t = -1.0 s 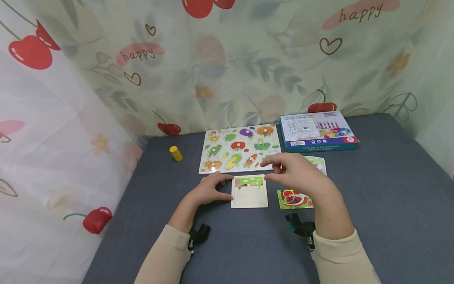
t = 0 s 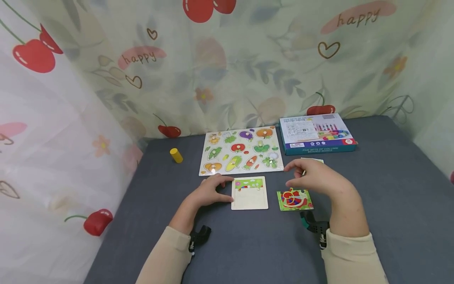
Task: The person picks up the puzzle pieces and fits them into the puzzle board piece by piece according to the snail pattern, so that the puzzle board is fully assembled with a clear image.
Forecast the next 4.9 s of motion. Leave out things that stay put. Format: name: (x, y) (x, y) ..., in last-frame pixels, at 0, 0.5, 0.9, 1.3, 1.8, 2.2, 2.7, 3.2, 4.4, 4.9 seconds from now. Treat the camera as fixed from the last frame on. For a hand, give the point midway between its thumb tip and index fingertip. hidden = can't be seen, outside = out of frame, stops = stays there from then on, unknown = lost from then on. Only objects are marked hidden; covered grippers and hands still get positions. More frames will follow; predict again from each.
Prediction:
green jigsaw piece with red shell edge: (285, 196) (285, 196) (284, 196) (284, 196) (285, 195) (285, 195) (285, 194) (285, 196) (295, 175) (293, 166)
right hand: (283, 176) (287, 182) (283, 194) (282, 195) (282, 195) (282, 195) (283, 195) (282, 196) (295, 177) (291, 167)

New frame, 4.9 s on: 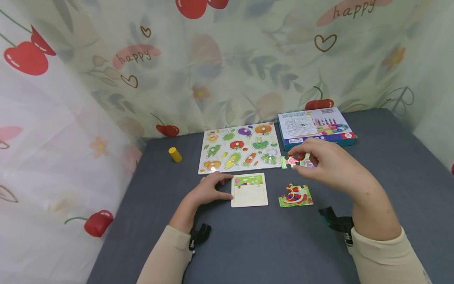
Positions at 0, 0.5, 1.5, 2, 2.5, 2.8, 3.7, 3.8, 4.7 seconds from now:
green jigsaw piece with red shell edge: (290, 162) (268, 159) (239, 173) (235, 179) (238, 182) (241, 184) (241, 189) stops
right hand: (290, 163) (267, 163) (239, 174) (235, 179) (237, 182) (239, 184) (240, 188) stops

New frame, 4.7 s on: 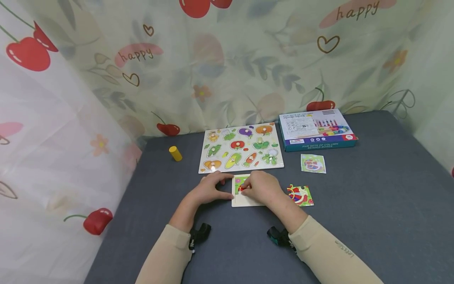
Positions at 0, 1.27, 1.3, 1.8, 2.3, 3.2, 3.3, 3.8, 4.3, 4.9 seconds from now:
right hand: (241, 189) (241, 177) (242, 177) (249, 171) (260, 164) (284, 164) (286, 166) (290, 184) (290, 190) (289, 186)

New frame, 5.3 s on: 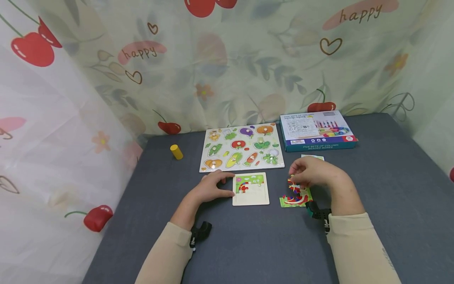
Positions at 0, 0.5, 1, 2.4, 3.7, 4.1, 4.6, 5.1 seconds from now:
red and blue shell jigsaw piece: (294, 184) (293, 174) (290, 163) (269, 159) (247, 181) (248, 185) stops
right hand: (287, 177) (287, 164) (287, 156) (270, 158) (248, 179) (250, 183) stops

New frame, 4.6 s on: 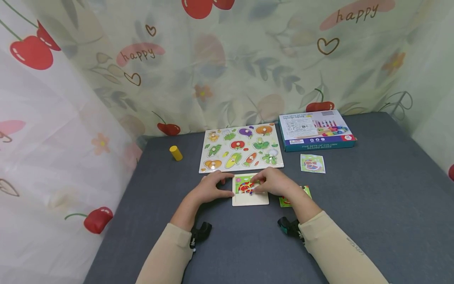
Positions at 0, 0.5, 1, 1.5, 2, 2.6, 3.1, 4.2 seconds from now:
right hand: (251, 185) (248, 185) (248, 187) (249, 186) (246, 189) (246, 188) (245, 184) (258, 170)

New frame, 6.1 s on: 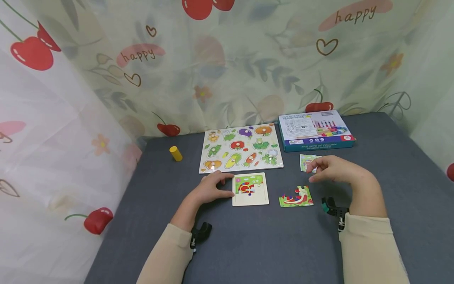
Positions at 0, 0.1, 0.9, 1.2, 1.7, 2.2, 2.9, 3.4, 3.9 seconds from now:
green jigsaw piece with snail face: (304, 190) (304, 190) (303, 191) (302, 194) (301, 192) (296, 176) (296, 176) (298, 176) (300, 171)
strip of joined green jigsaw pieces: (296, 201) (296, 201) (295, 201) (295, 204) (293, 204) (290, 186) stops
right hand: (304, 174) (305, 176) (303, 188) (302, 191) (299, 186) (294, 172) (295, 177) stops

